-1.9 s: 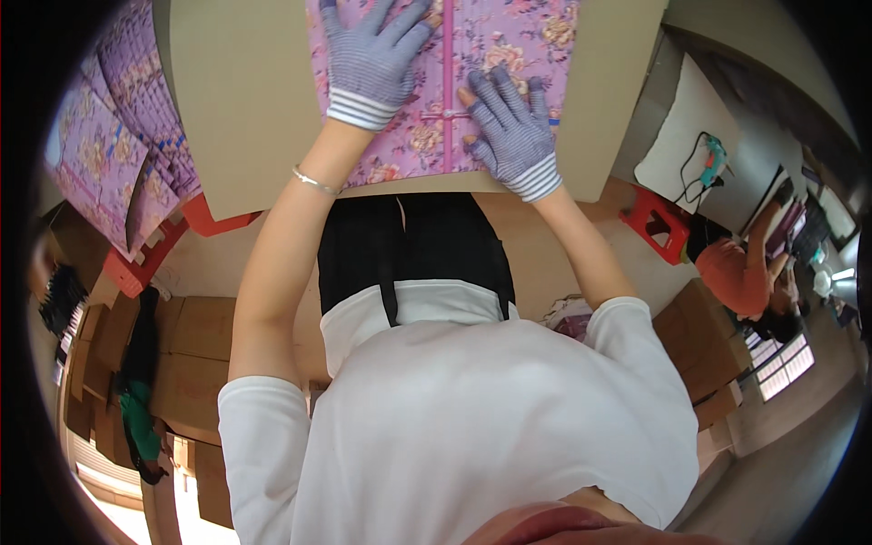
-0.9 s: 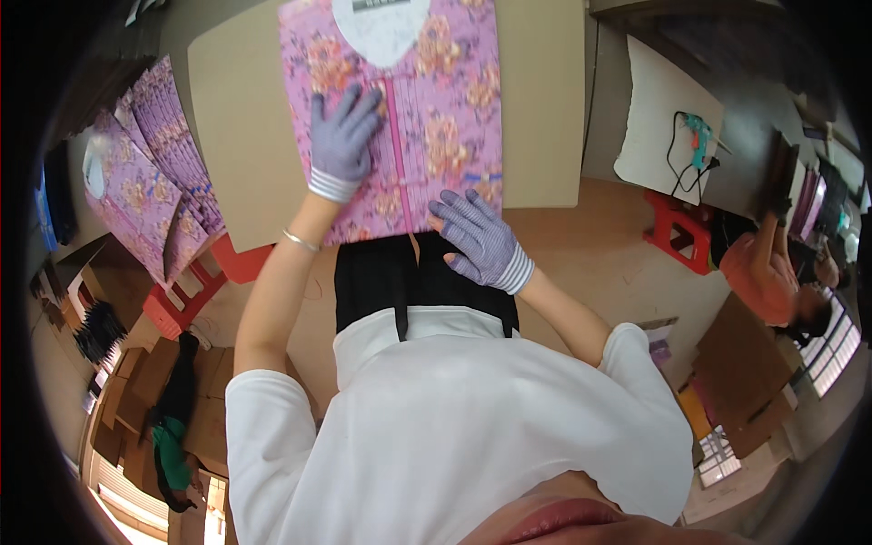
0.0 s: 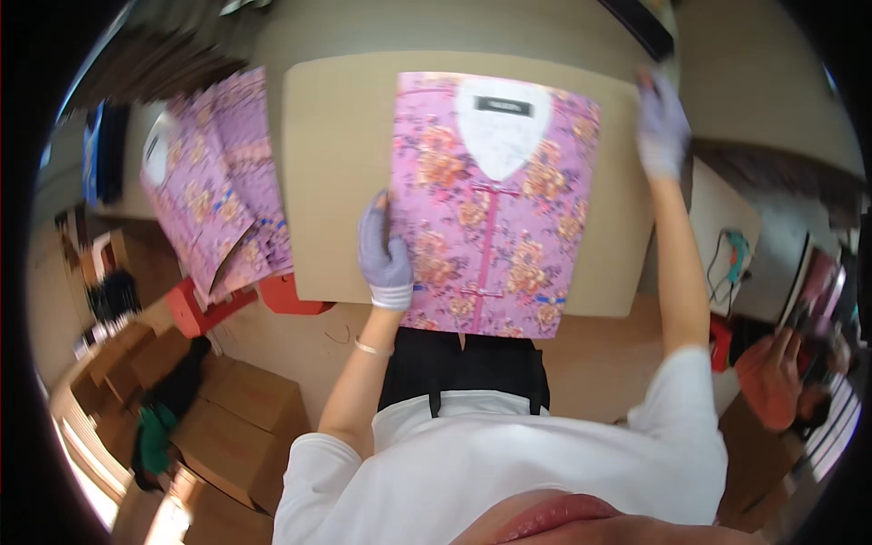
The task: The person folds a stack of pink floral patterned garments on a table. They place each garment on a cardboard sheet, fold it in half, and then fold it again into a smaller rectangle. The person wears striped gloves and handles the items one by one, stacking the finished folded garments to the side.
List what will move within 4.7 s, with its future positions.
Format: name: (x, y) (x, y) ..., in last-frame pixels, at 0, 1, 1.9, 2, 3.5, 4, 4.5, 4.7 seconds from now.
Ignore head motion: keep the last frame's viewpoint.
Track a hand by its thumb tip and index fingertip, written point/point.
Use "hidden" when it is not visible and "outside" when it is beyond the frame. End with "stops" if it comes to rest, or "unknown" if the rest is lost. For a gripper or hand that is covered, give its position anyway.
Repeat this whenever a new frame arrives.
pink floral paper garment: (488, 211) (210, 184) (198, 192) stops
pink floral paper garment with brown backing: (338, 177) (492, 169) (538, 198) (532, 199) (487, 203) (483, 214) (501, 212) (501, 215)
left hand: (399, 231)/(396, 205) (284, 215)/(275, 188) (300, 200)/(269, 185) (291, 199)/(268, 184) (433, 201)/(415, 155) (366, 158)/(350, 118) (486, 203)/(477, 158) (481, 234)/(481, 190)
right hand: (638, 100)/(639, 89) (657, 216)/(674, 216) (704, 317)/(715, 297) (710, 312)/(717, 294) (592, 213)/(598, 179) (666, 219)/(679, 195) (482, 244)/(497, 228) (489, 238)/(499, 221)

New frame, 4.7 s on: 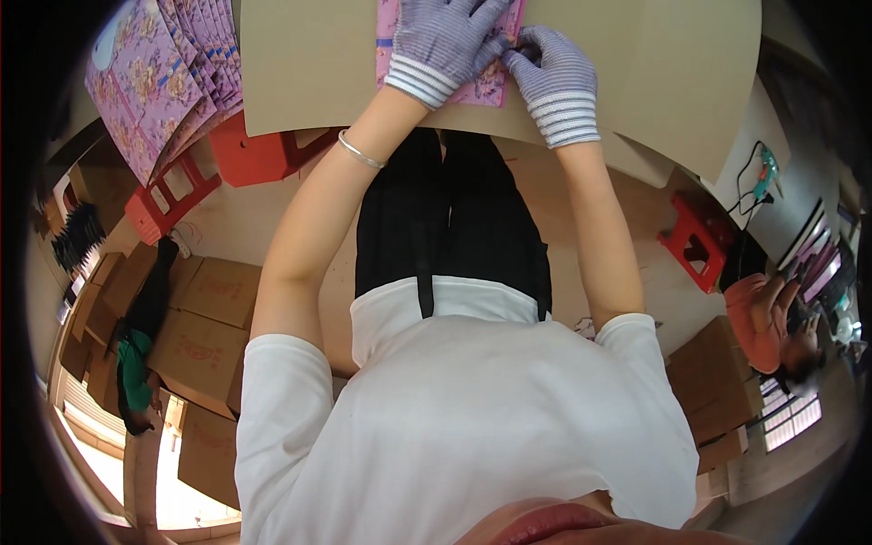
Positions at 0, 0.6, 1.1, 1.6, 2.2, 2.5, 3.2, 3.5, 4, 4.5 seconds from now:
pink floral paper garment with brown backing: (520, 34) (519, 38) (518, 38) (523, 12) outside outside outside outside (520, 2) outside
left hand: (497, 46)/outside (478, 83)/(491, 18) (486, 83)/(491, 19) (478, 87)/(489, 26) outside unknown
right hand: (505, 56)/(518, 39) (506, 55)/(520, 41) (506, 54)/(523, 44) (504, 104)/(527, 71) (500, 125)/(524, 92) (496, 120)/(523, 88) (570, 78)/(586, 55) (767, 112)/(757, 98) outside outside

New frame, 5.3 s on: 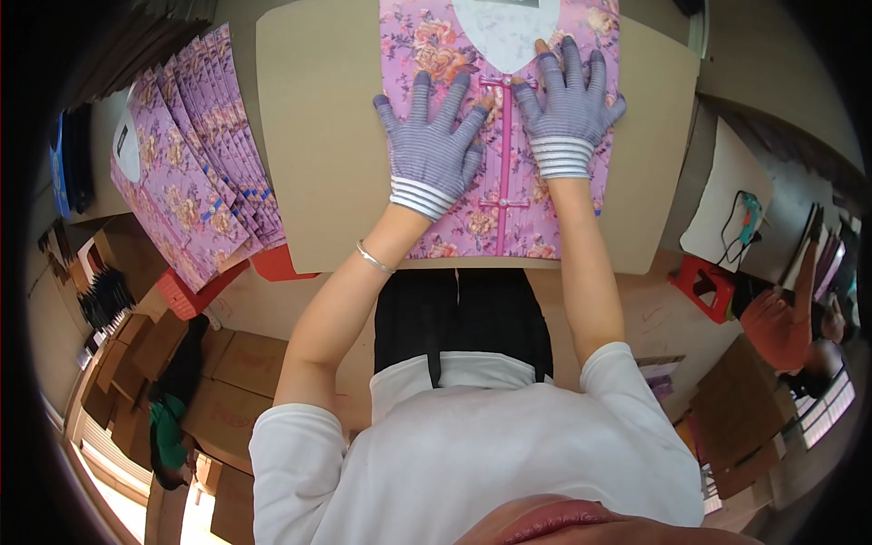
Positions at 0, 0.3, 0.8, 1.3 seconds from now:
left hand: (471, 143)/(484, 104) (474, 141)/(486, 102) (474, 155)/(499, 123) (468, 156)/(498, 122)
right hand: (518, 84)/(540, 46) (517, 82)/(541, 45) (525, 204)/(532, 165) outside

